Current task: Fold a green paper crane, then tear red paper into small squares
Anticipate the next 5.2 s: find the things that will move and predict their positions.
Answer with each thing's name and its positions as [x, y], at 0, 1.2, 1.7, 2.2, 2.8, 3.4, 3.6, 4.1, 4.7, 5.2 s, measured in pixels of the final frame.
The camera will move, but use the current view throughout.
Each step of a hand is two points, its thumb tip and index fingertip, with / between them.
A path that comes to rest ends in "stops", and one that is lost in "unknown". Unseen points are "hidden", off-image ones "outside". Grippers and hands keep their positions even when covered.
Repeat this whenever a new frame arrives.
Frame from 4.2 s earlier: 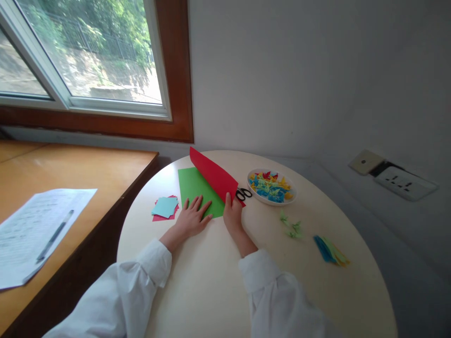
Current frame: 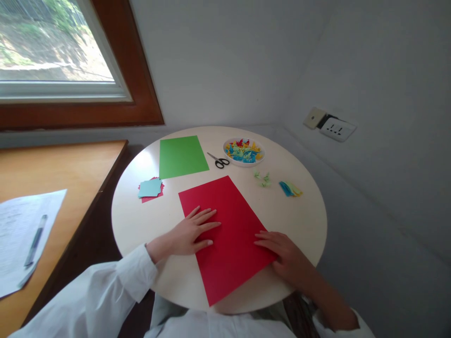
large red paper sheet: [225, 232] [222, 207] [223, 207] [221, 203] [225, 206] stops
right hand: [278, 256]/[253, 243] [238, 187]/[239, 189] [237, 186]/[238, 187] [237, 186]/[239, 188] [238, 184]/[241, 186] stops

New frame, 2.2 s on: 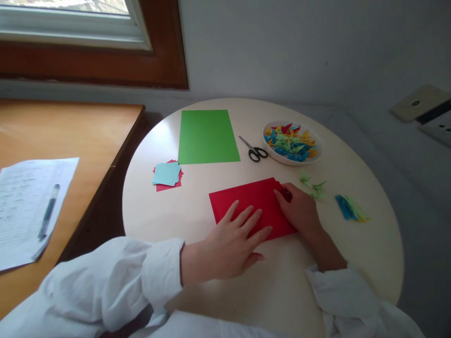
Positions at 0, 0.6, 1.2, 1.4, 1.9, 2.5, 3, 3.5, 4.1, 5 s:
left hand: [264, 258]/[270, 229] [258, 252]/[267, 227] [256, 247]/[266, 225] [256, 247]/[266, 224] [256, 248]/[264, 223] [256, 247]/[264, 224] [256, 247]/[264, 223] [256, 248]/[264, 224] [255, 248]/[263, 224] [249, 250]/[263, 226]
right hand: [276, 190]/[276, 192] [278, 188]/[279, 189] [279, 188]/[281, 190] [278, 188]/[280, 190] [278, 188]/[281, 191] [277, 187]/[281, 189] [277, 188]/[281, 190] [278, 188]/[282, 190] [278, 186]/[281, 181] [280, 189]/[275, 189]

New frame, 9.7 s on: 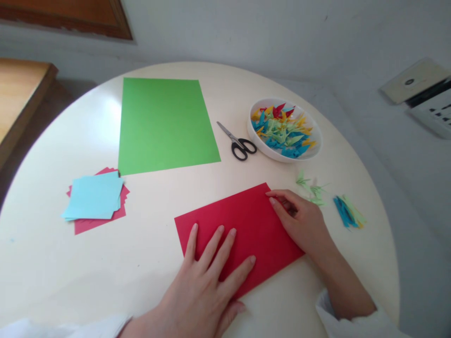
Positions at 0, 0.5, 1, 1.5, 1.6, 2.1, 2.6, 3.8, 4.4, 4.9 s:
large red paper sheet: [242, 237] [242, 236] [241, 235] [241, 236] [241, 236] [238, 236] [233, 234] stops
left hand: [246, 302]/[256, 260] [240, 300]/[255, 260] [239, 300]/[256, 260] [241, 300]/[255, 260] [241, 301]/[255, 260] [248, 302]/[250, 250] [249, 305]/[251, 254] [245, 323]/[260, 274] [230, 275]/[253, 252] [234, 286]/[262, 272]
right hand: [273, 200]/[266, 196] [272, 199]/[265, 195] [273, 199]/[266, 195] [273, 200]/[265, 195] [272, 200]/[265, 194] [271, 202]/[262, 193] [261, 213]/[261, 192] [246, 235]/[257, 199] [244, 237]/[255, 200] [246, 234]/[254, 200]

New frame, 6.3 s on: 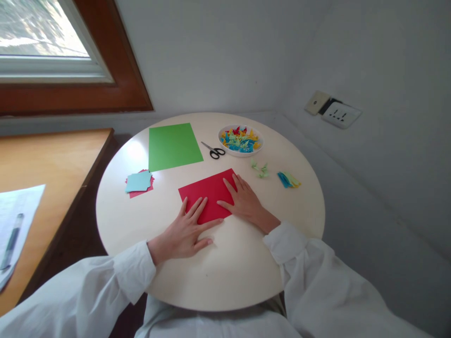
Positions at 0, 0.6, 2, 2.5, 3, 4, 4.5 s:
left hand: [212, 240]/[222, 218] [192, 250]/[206, 230] [225, 218]/[222, 192] unknown

